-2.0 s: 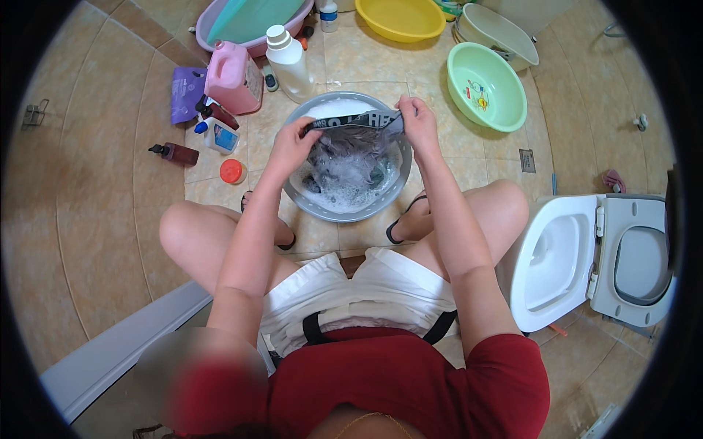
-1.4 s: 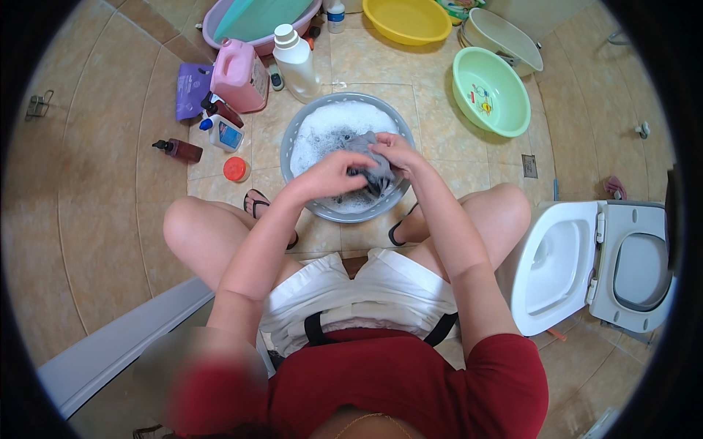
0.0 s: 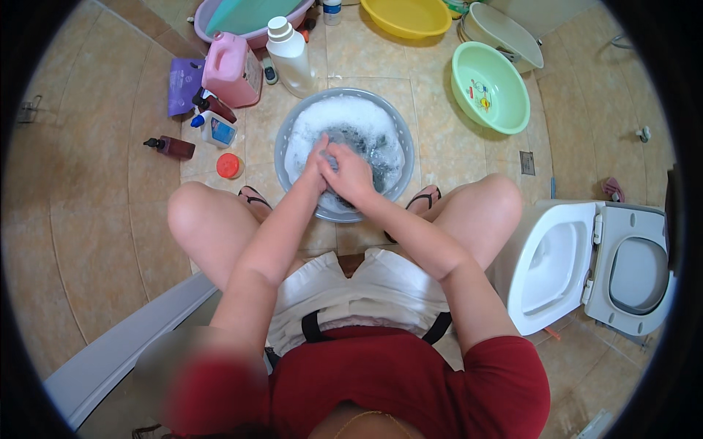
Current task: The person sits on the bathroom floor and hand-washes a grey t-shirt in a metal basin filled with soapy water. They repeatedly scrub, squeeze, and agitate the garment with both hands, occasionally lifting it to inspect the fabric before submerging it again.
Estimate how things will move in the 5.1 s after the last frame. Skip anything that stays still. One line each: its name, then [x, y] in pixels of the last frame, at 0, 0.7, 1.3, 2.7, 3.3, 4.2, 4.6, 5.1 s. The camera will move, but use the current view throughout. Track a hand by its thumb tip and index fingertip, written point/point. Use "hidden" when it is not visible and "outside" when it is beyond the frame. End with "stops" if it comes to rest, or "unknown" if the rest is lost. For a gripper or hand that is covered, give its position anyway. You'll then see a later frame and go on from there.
grey garment with black waistband: [334, 171] [347, 166] [332, 177] [328, 168] [348, 175] [340, 182] [347, 176] [339, 180]
left hand: [324, 135]/[341, 143] [325, 142]/[322, 147] [326, 136]/[344, 147] [321, 131]/[339, 145] [337, 148]/[335, 153] [336, 136]/[344, 144] [343, 137]/[351, 145] [336, 150]/[338, 155]
right hand: [323, 158]/[329, 155] [366, 136]/[368, 139] [323, 161]/[330, 161] [317, 175]/[322, 172] [358, 152]/[365, 151] [337, 149]/[339, 150] [351, 140]/[353, 143] [340, 157]/[345, 154]

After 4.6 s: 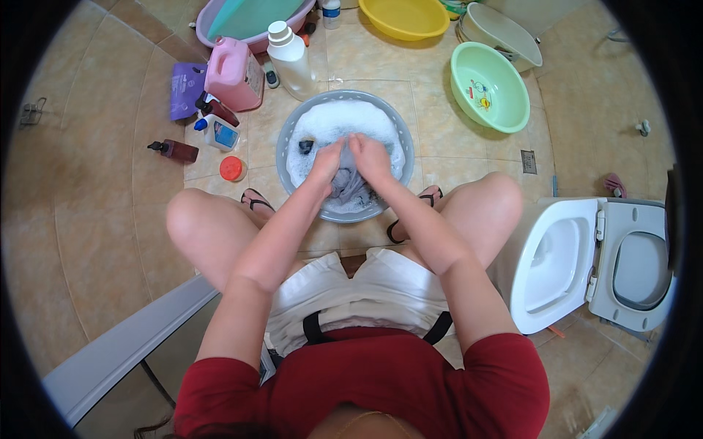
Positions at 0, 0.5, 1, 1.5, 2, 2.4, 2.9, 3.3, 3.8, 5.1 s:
grey garment with black waistband: [347, 177] [340, 181] [347, 179] [348, 173] [336, 187] [341, 188] [346, 182] [333, 174] [348, 160] [348, 180]
left hand: [342, 139]/[351, 147] [336, 152]/[339, 157] [346, 140]/[356, 146] [337, 137]/[348, 144] [331, 145]/[343, 154] [339, 142]/[351, 152] [330, 154]/[333, 162] [332, 138]/[345, 150] [333, 121]/[341, 133] [333, 170]/[337, 163]
right hand: [351, 141]/[353, 145] [340, 158]/[345, 155] [348, 141]/[349, 145] [356, 139]/[360, 145] [330, 163]/[334, 162] [339, 147]/[341, 151] [353, 163]/[359, 158] [318, 169]/[325, 172] [364, 139]/[371, 138] [361, 174]/[358, 161]

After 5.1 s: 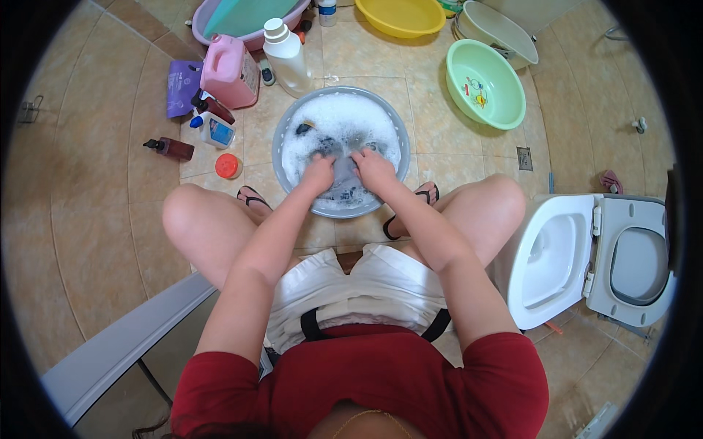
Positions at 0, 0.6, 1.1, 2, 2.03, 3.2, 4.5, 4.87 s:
grey garment with black waistband: [345, 177] [333, 182] [348, 167] [327, 170] [327, 170] [339, 170] [353, 159] [368, 144]
left hand: [330, 166]/[334, 159] [328, 131]/[341, 144] [327, 137]/[331, 141] [322, 134]/[339, 144] [324, 134]/[340, 144] [332, 147]/[336, 155] [350, 156]/[337, 132] [339, 154]/[334, 151]
right hand: [357, 170]/[354, 157] [322, 161]/[328, 158] [368, 131]/[372, 136] [322, 174]/[325, 162] [322, 175]/[325, 162] [343, 161]/[344, 150] [360, 145]/[358, 136] [398, 114]/[396, 119]

